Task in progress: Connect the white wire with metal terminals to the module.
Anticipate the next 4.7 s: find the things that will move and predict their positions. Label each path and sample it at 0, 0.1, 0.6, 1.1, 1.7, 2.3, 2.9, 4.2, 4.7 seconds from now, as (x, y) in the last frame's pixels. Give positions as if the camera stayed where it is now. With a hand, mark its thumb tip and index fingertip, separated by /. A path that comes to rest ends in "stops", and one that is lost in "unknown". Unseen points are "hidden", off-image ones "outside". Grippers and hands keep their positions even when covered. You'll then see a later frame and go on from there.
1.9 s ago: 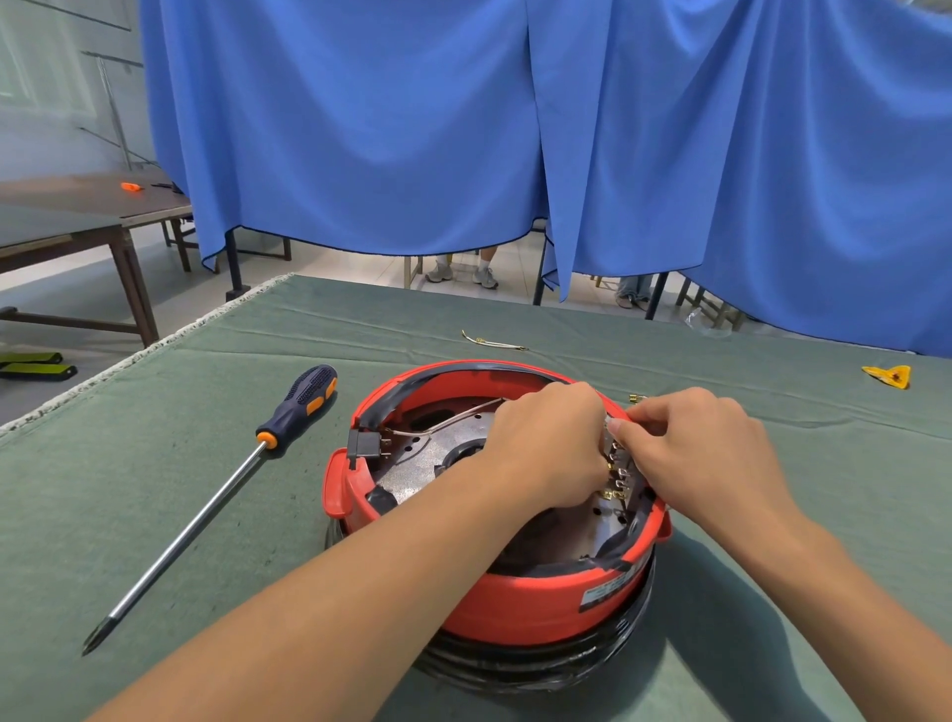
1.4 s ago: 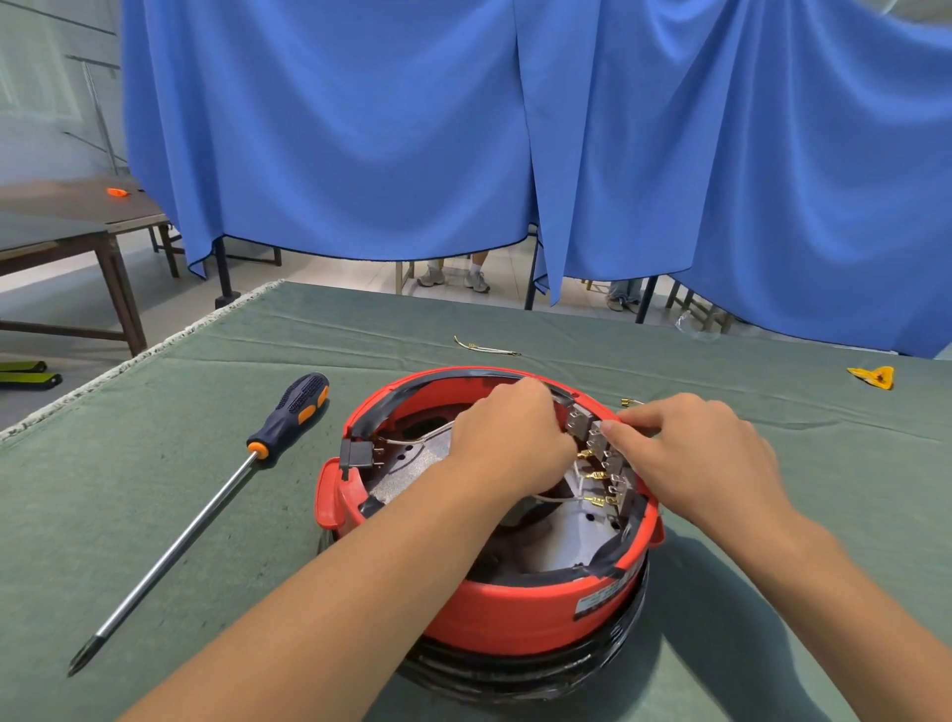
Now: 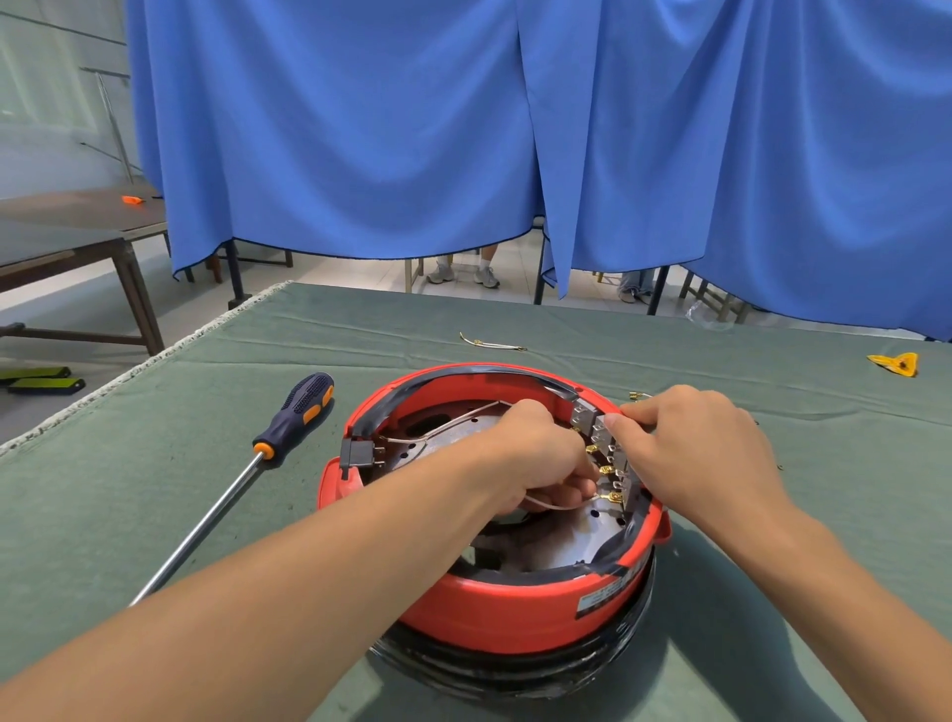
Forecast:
left hand: (585, 466)/(592, 475) (586, 467)/(594, 476) (595, 467)/(590, 482) (586, 463)/(587, 476) (579, 462)/(603, 469) (596, 489)/(607, 486) (590, 490)/(598, 489) (594, 484)/(606, 488) (603, 486)/(614, 485)
right hand: (613, 397)/(618, 424) (611, 400)/(617, 423) (608, 400)/(665, 459) (603, 405)/(666, 453) (599, 407)/(649, 467) (596, 412)/(634, 486) stops

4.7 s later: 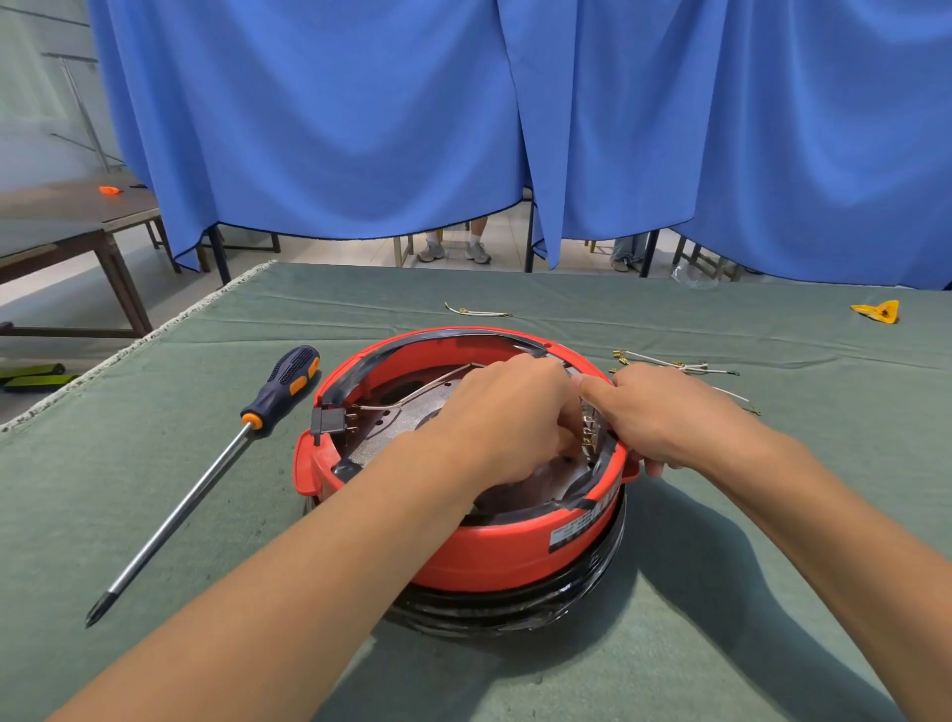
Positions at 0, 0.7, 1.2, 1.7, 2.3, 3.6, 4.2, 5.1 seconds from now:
white wire with ring terminal: hidden (564, 440) (566, 453) (573, 444) (552, 448) (539, 450) stops
white wire with brass terminals: (681, 368) (681, 368) (681, 368) (681, 368) (681, 368) (681, 368) (681, 368) (652, 373)
left hand: (581, 435)/(592, 434) (548, 423)/(544, 446) (566, 426)/(561, 443) (569, 430)/(566, 443) (529, 401)/(539, 413) (564, 327)/(577, 345) stops
right hand: (576, 370)/(617, 435) (570, 371)/(617, 436) (570, 371)/(615, 441) (570, 369)/(616, 439) (572, 361)/(613, 431) (651, 374)/(641, 354) (637, 378)/(634, 380) (642, 375)/(646, 387)

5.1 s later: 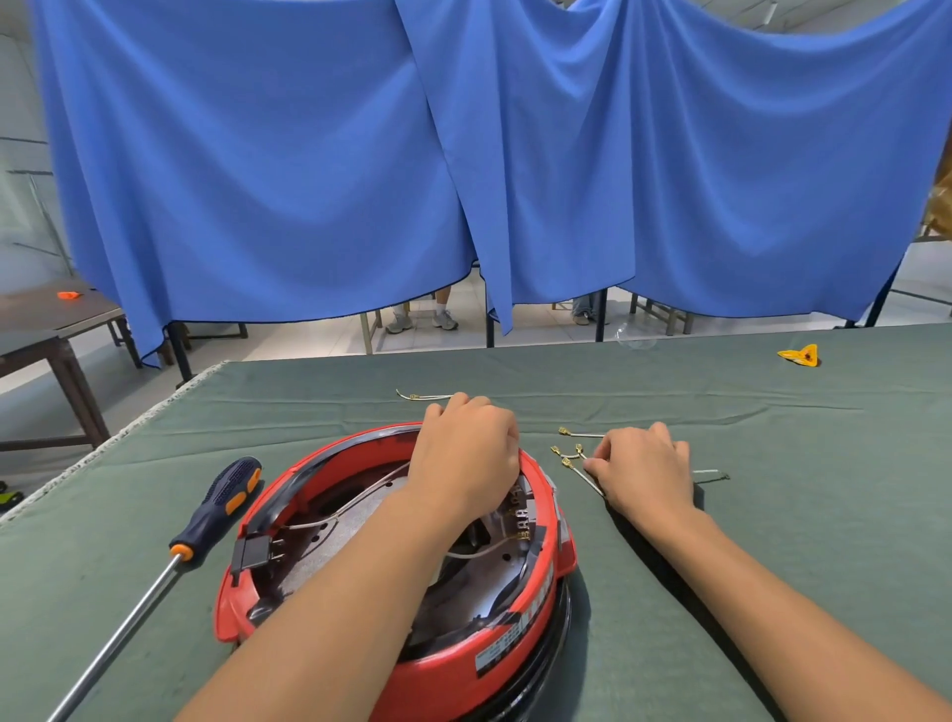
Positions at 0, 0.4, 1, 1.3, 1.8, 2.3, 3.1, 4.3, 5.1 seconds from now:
white wire with brass terminals: (580, 457) (589, 402) (550, 383) (540, 380) (462, 493) (453, 526) (461, 531) (463, 530) (475, 531)
left hand: (502, 419)/(515, 433) (497, 413)/(511, 413) (502, 361)/(514, 381) (495, 355)/(505, 364) (491, 458)/(492, 467) (485, 477)/(493, 490) (489, 481)/(494, 491) (494, 478)/(496, 487) (504, 484)/(492, 499)
right hand: (586, 448)/(593, 459) (593, 400)/(595, 414) (544, 387)/(537, 399) (528, 382)/(525, 398) (530, 423)/(524, 423) (527, 439)/(505, 442) stops

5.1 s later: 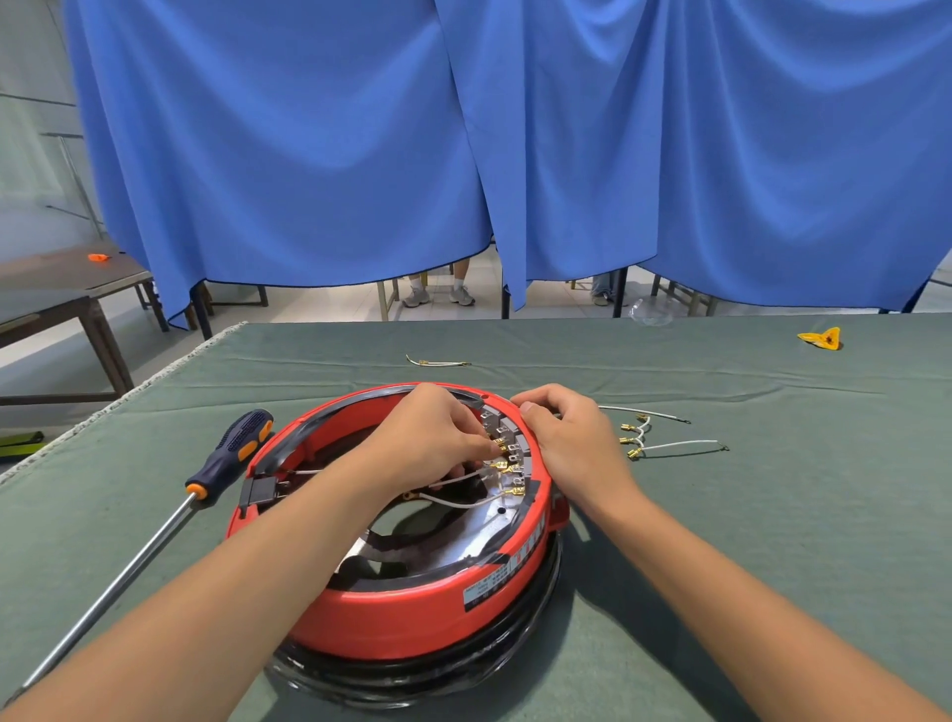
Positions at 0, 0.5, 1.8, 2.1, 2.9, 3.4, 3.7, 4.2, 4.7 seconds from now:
white wire with brass terminals: (466, 476) (469, 486) (478, 471) (481, 470) (501, 467) (496, 475) stops
left hand: (503, 444)/(490, 458) (503, 444)/(491, 459) (500, 436)/(496, 449) (502, 434)/(500, 444) (499, 446)/(509, 450) stops
right hand: (527, 399)/(506, 403) (525, 399)/(506, 404) (511, 404)/(525, 399) (511, 404)/(528, 410) stops

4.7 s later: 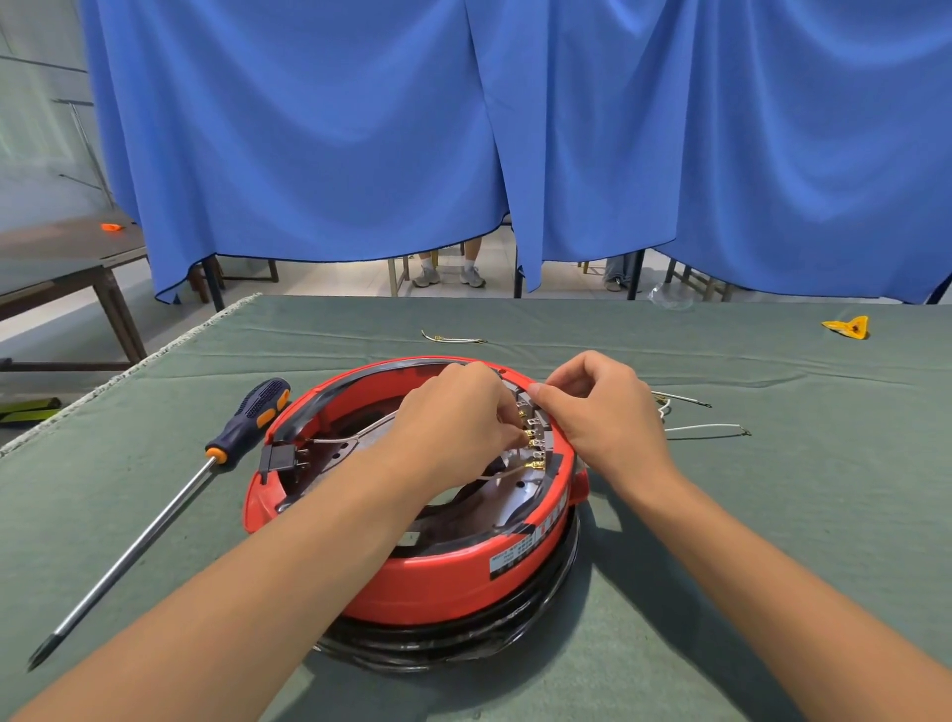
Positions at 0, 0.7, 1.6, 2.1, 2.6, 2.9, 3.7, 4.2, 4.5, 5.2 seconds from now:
white wire with brass terminals: (696, 427) (696, 427) (696, 427) (612, 431) (601, 398) (588, 382) (581, 385) (578, 377) (557, 378) (522, 387)
left hand: (528, 426)/(525, 428) (526, 420)/(527, 425) (513, 387)/(520, 390) (550, 348)/(549, 358) (530, 347)/(535, 360) (568, 359)/(581, 353) (558, 351)/(570, 367) (505, 335)/(522, 359) (383, 387)/(395, 404) (515, 356)/(522, 366)
right hand: (529, 380)/(547, 391) (532, 379)/(550, 392) (549, 371)/(562, 394) (618, 398)/(623, 394) (600, 391)/(606, 405) (588, 359)/(588, 369) (570, 364)/(568, 378) (566, 365)/(565, 374) (548, 375)/(544, 376) (514, 365)/(509, 363)

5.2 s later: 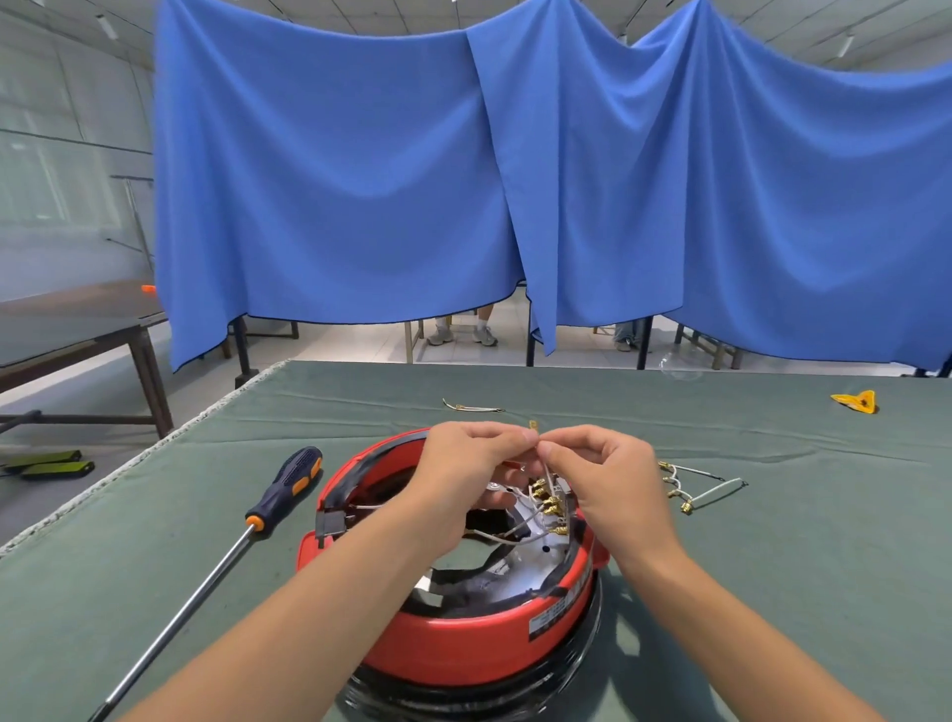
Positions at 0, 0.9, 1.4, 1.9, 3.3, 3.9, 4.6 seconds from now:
white wire with brass terminals: (546, 469) (501, 495) (495, 485) (499, 487) (522, 476) (519, 475) (529, 477)
left hand: (537, 436)/(543, 445) (515, 473)/(521, 482) (510, 476)/(510, 484) (509, 479)/(507, 484) (516, 469)/(521, 476) (518, 470)/(522, 478) (518, 466)/(517, 486)
right hand: (537, 444)/(532, 444) (556, 464)/(553, 443) (558, 463)/(543, 440) (557, 466)/(542, 441) (558, 467)/(553, 426) (559, 471)/(546, 443) (558, 470)/(546, 446)

